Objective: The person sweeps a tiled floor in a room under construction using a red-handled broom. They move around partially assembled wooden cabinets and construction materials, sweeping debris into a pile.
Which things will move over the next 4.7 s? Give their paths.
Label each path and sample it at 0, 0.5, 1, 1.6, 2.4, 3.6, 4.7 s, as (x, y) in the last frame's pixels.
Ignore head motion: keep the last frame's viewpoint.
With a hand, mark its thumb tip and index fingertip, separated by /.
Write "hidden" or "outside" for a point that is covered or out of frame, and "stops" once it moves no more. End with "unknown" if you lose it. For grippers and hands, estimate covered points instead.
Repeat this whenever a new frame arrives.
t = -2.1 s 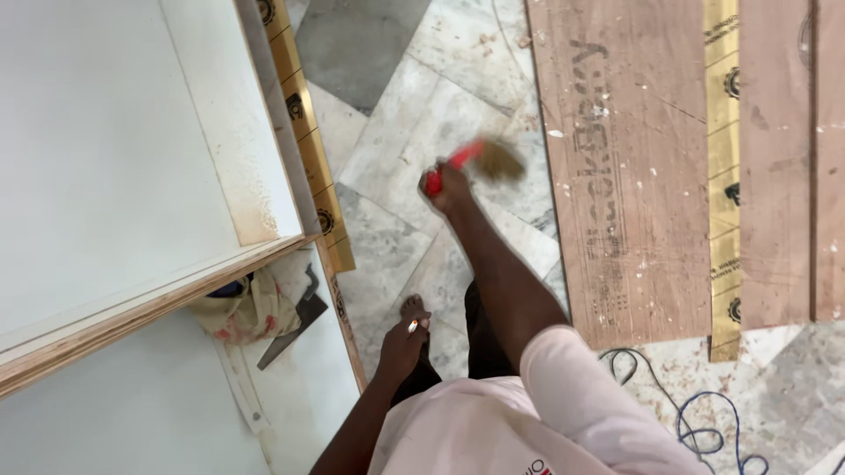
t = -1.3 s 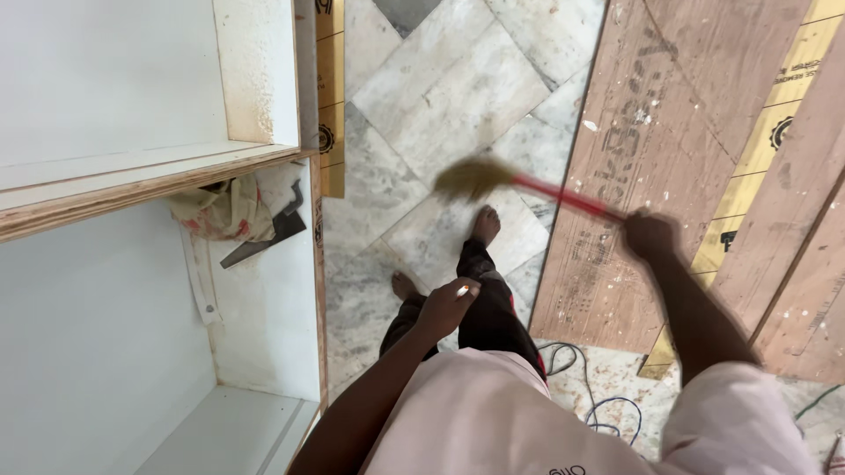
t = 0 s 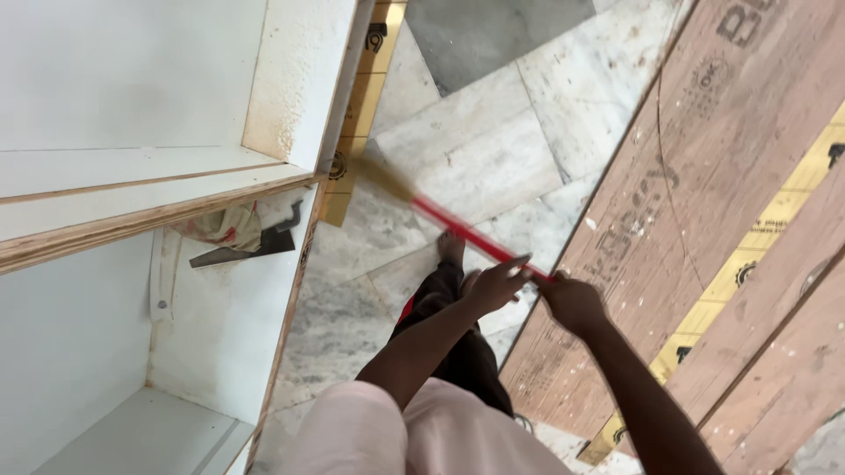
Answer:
red-handled grass broom: (442, 218) (631, 87) (429, 199) (404, 149) (510, 102) outside (676, 37)
orange and white pen: (514, 272) (598, 188) (480, 217) (495, 197) (564, 169) (629, 71) (604, 34)
left hand: (529, 271)/(527, 253) (613, 189)/(624, 193) (502, 206)/(506, 205) (506, 176)/(508, 174) (589, 158)/(590, 163) (651, 75)/(643, 87) (600, 49)/(588, 55)
right hand: (543, 291)/(541, 287) (586, 221)/(601, 205) (504, 225)/(505, 222) (507, 198)/(503, 189) (584, 169)/(585, 165) (627, 86)/(633, 80) outside/(620, 7)

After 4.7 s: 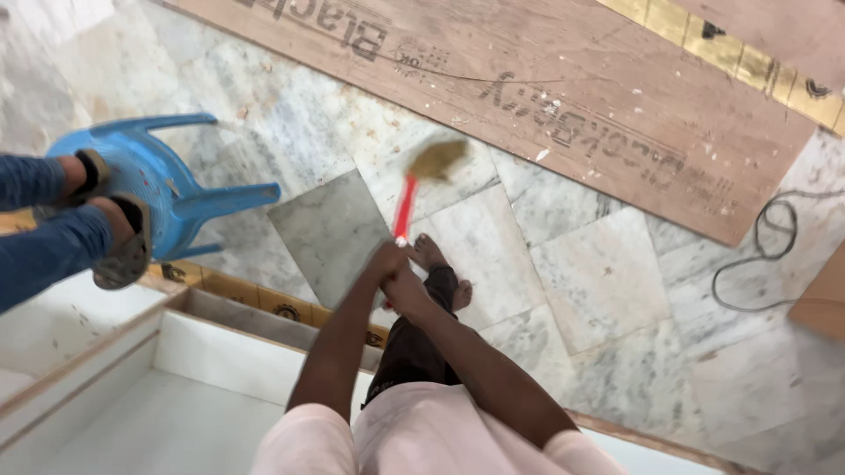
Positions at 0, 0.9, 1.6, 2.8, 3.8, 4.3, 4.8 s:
red-handled grass broom: (408, 198) (250, 128) (208, 157) outside outside outside outside
orange and white pen: (400, 244) (289, 185) (233, 186) (133, 69) outside outside outside
left hand: (412, 250)/(415, 253) (295, 190)/(293, 198) (248, 207)/(252, 204) (101, 30)/(148, 47) outside outside outside
right hand: (385, 277)/(393, 267) (257, 211)/(260, 203) (194, 211)/(197, 213) outside outside outside outside

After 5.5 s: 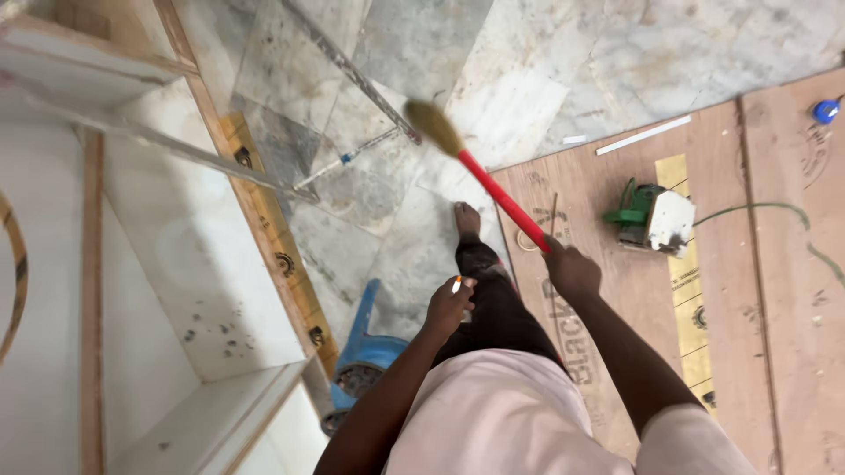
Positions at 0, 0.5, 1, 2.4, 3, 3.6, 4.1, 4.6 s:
red-handled grass broom: (478, 173) (654, 107) (495, 63) outside outside outside outside outside
orange and white pen: (456, 286) (463, 201) (475, 97) outside outside outside outside outside
left hand: (468, 284)/(472, 288) (481, 195)/(480, 204) (494, 89)/(482, 108) outside outside outside outside outside
right hand: (550, 258)/(551, 239) (610, 214)/(628, 210) (545, 135)/(547, 134) outside outside outside outside outside

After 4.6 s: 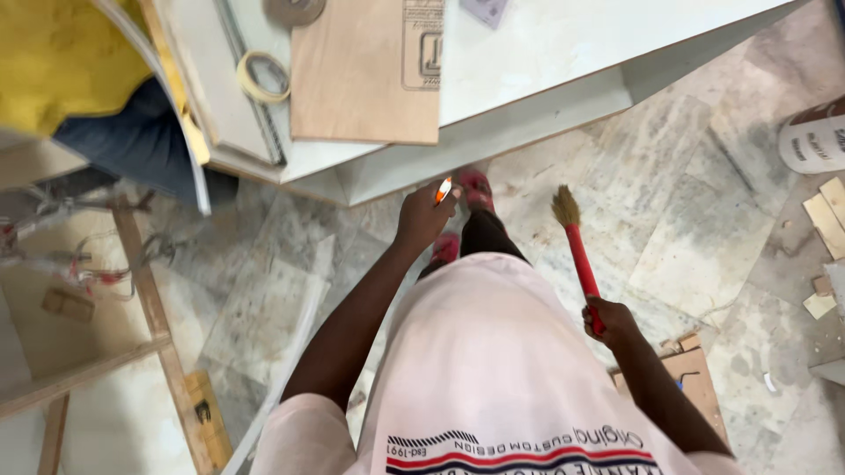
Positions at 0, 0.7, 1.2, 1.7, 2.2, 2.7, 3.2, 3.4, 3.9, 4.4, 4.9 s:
red-handled grass broom: (578, 249) (642, 191) (540, 257) (720, 343) (536, 258) (717, 279) (751, 264) (829, 283) (811, 227) (830, 172) outside
orange and white pen: (442, 193) (563, 224) (580, 287) (575, 311) (609, 309) (651, 275) (720, 190) (750, 189) (844, 154) outside outside
left hand: (459, 193)/(455, 190) (575, 228)/(579, 218) (598, 288)/(591, 281) (592, 312)/(581, 311) (627, 312)/(612, 308) (668, 279)/(654, 280) (739, 198)/(719, 199) (768, 196)/(743, 198) outside/(835, 172) outside outside
right hand: (586, 294)/(585, 302) (608, 283)/(598, 290) (567, 353)/(565, 331) (667, 394)/(677, 388) (563, 328)/(559, 322) (672, 343)/(679, 343) (719, 309)/(719, 308) (753, 299)/(764, 304) (800, 284)/(803, 276) (839, 246)/(836, 238) outside

